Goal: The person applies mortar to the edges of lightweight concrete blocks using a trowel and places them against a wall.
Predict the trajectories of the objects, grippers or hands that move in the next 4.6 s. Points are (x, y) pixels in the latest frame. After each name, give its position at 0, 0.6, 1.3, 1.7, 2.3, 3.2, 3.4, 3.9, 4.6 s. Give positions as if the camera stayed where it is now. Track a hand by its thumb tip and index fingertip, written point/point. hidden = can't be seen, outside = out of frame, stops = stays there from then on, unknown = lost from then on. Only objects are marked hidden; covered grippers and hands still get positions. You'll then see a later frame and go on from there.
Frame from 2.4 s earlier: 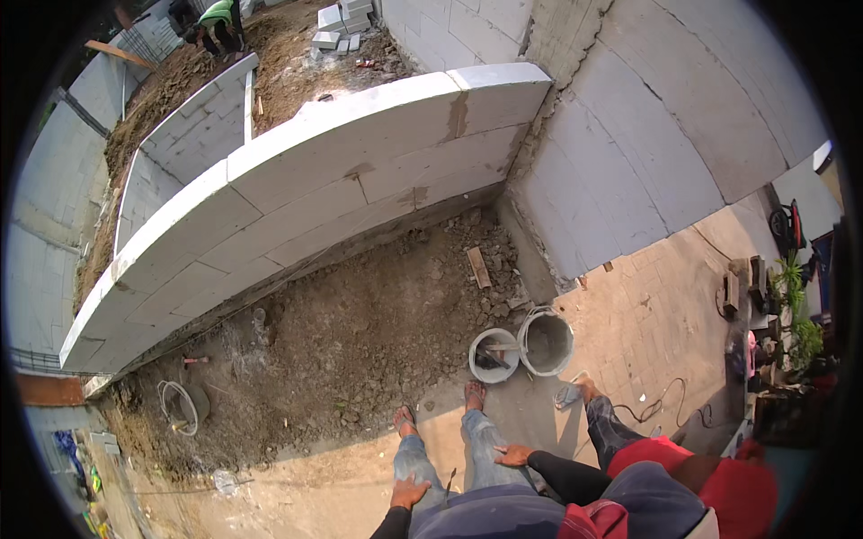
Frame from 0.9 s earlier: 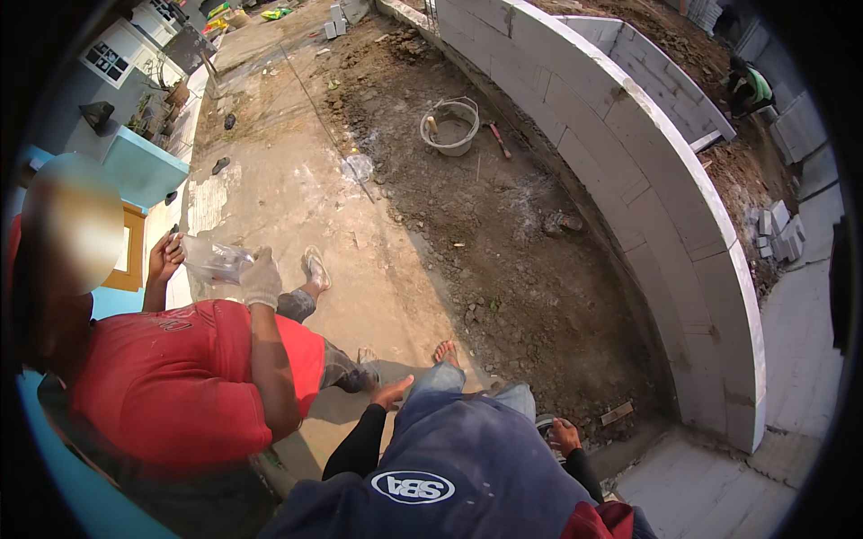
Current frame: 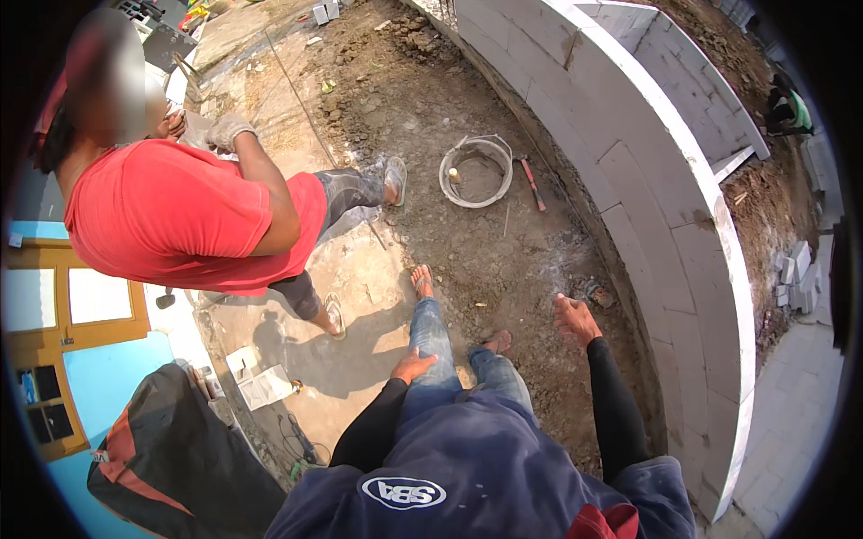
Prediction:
wooden-handled mortar trowel: (456, 179) (456, 179) (494, 170) (466, 197) (472, 196) (471, 195) (480, 184) (465, 198) (506, 247)
left hand: (436, 357)/(411, 346) (414, 301)/(389, 273) (412, 283)/(391, 259) (410, 286)/(389, 263) (407, 286)/(388, 263) (408, 286)/(391, 259) (408, 286)/(391, 259) (406, 289)/(390, 262) (397, 292)/(383, 264)
right hand: (560, 294)/(558, 301) (470, 182)/(465, 202) (512, 186)/(517, 180) (476, 226)/(483, 220) (484, 228)/(489, 219) (480, 222)/(483, 221) (487, 210)/(491, 206) (467, 226)/(473, 218) (493, 289)/(492, 282)

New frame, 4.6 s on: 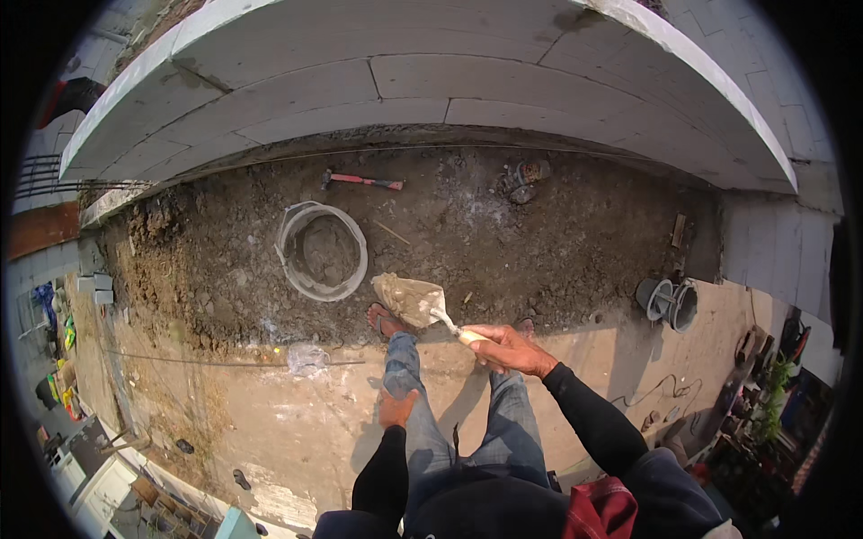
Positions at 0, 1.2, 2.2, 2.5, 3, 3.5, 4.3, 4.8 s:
wooden-handled mortar trowel: (431, 309) (757, 312) (767, 274) (769, 272) (768, 271) (771, 265) stops
left hand: (416, 394)/(380, 389) (748, 206)/(737, 201) (781, 170)/(772, 166) (782, 179)/(774, 175) (778, 170)/(770, 168) (778, 177)/(777, 179) stops
right hand: (474, 346)/(462, 330) (757, 332)/(748, 323) (774, 292)/(766, 284) (776, 289)/(769, 282) (775, 286)/(768, 280) (778, 280)/(771, 273) stops

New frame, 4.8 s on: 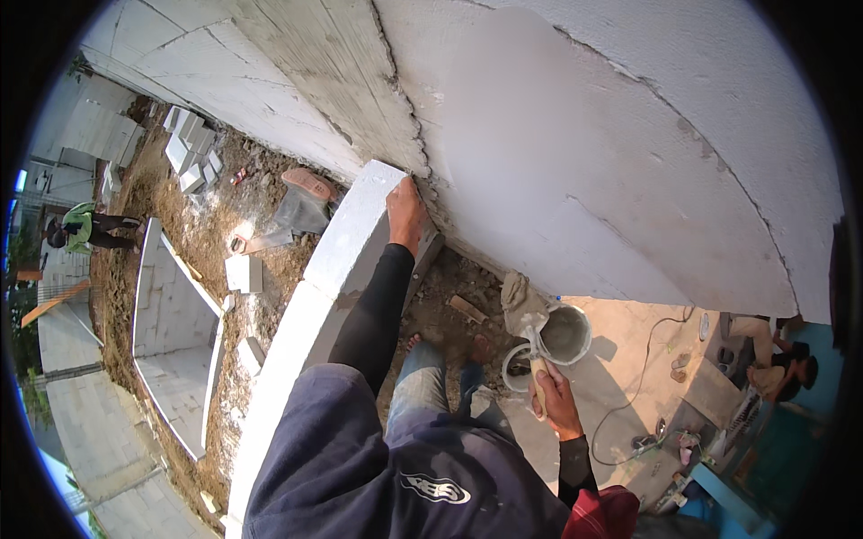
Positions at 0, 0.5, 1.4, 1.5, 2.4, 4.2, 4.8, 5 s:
wooden-handled mortar trowel: (531, 327) (520, 307) (414, 209) (422, 202) (408, 160) (408, 159) (403, 148) (409, 149)
left hand: (409, 179)/(412, 192) (405, 175)/(415, 193) (347, 255)/(326, 249) (347, 255)/(327, 250) (349, 253)/(337, 254) (350, 251)/(340, 255) stops
right hand: (541, 370)/(532, 356) (532, 351)/(523, 338) (418, 237)/(425, 207) (423, 235)/(431, 202) (427, 195)/(437, 171) (429, 185)/(440, 164) (413, 162)/(431, 145) (417, 157)/(437, 147)

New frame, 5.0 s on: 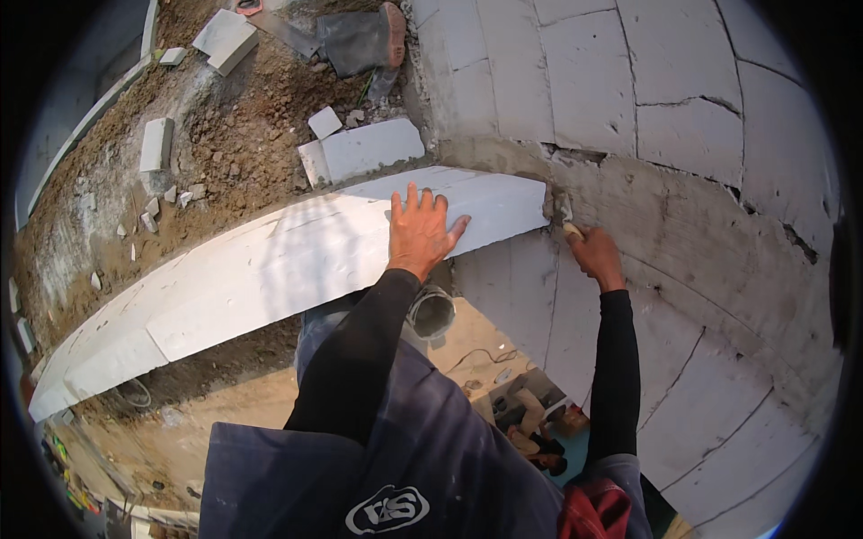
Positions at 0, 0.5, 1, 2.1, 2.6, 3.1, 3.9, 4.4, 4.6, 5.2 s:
wooden-handled mortar trowel: (565, 213) (568, 199) (564, 193) (511, 225) (526, 196) (556, 239) (542, 214) (572, 205) (548, 175) (532, 156)
left hand: (461, 217)/(434, 201) (462, 217)/(434, 201) (461, 217)/(433, 201) (441, 208)/(415, 192) (428, 209)/(416, 194) (452, 214)/(423, 198) (454, 216)/(427, 197) (459, 217)/(433, 199) (465, 217)/(439, 198) (466, 220)/(442, 199)
right hand: (572, 237)/(576, 234) (579, 219)/(585, 228) (576, 202)/(593, 220) (502, 245)/(484, 236) (518, 204)/(497, 190) (566, 273)/(562, 278) (557, 236)/(550, 248) (603, 219)/(599, 235) (574, 174)/(587, 180) (567, 145)/(590, 149)

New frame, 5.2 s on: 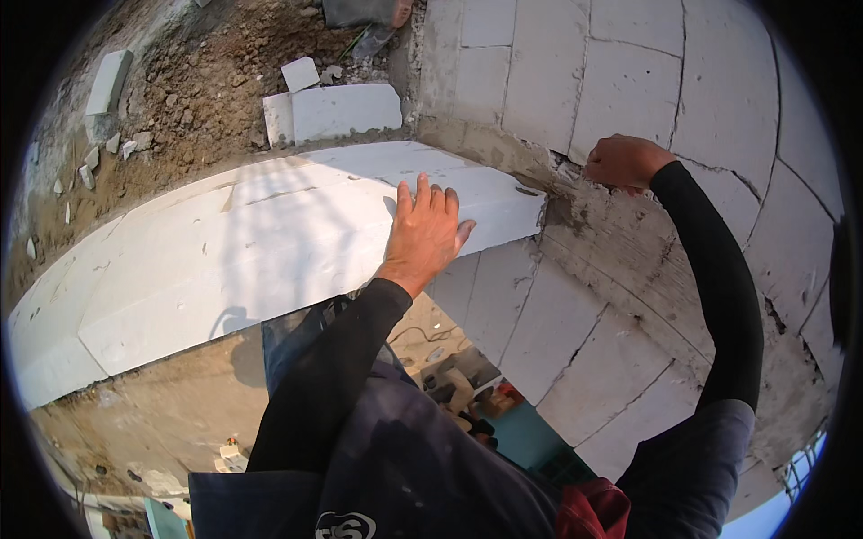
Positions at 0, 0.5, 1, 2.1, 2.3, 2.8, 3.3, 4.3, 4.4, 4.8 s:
wooden-handled mortar trowel: (552, 171) (549, 177) (522, 182) (507, 176) (537, 179) (532, 184) (582, 246) (501, 230) (507, 232) (511, 226)
left hand: (469, 222)/(447, 193) (469, 225)/(448, 195) (470, 226)/(450, 195) (472, 229)/(450, 197) (471, 228)/(450, 196) (467, 225)/(446, 194) (457, 217)/(434, 188) (437, 196)/(403, 167) (441, 197)/(405, 167) (446, 198)/(408, 163)
right hand: (593, 173)/(612, 183) (581, 167)/(601, 180) (542, 172)/(553, 175) (524, 169)/(538, 171) (545, 161)/(568, 167) (555, 178)/(571, 181) (598, 270)/(604, 273) (474, 253)/(478, 252) (479, 250)/(482, 249) (499, 249)/(488, 246)

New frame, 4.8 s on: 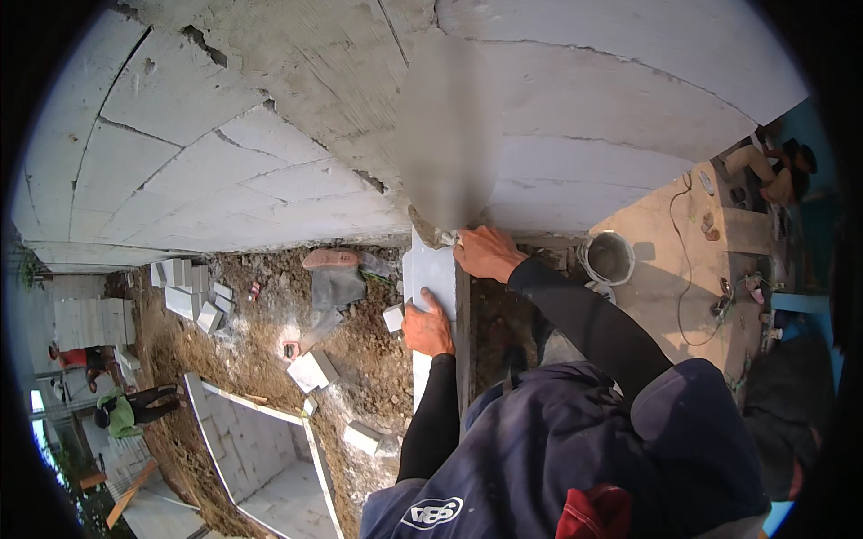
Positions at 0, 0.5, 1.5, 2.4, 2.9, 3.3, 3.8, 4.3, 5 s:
wooden-handled mortar trowel: (440, 234) (447, 219) (530, 272) hidden hidden hidden hidden hidden (641, 321)
left hand: (424, 290)/(410, 306) (423, 291)/(409, 308) (417, 292)/(397, 299) (463, 187)/(466, 201) (461, 190)/(466, 202) (462, 189)/(467, 201) (464, 186)/(470, 193) (467, 185)/(477, 193) (455, 203)/(464, 211)
right hand: (457, 248)/(467, 244) (459, 255)/(466, 246) (555, 301)/(557, 302) (640, 290)/(638, 297) (635, 278)/(633, 284) (637, 263)/(636, 269) (661, 252)/(660, 258) (661, 282)/(659, 289) (654, 327)/(651, 336)

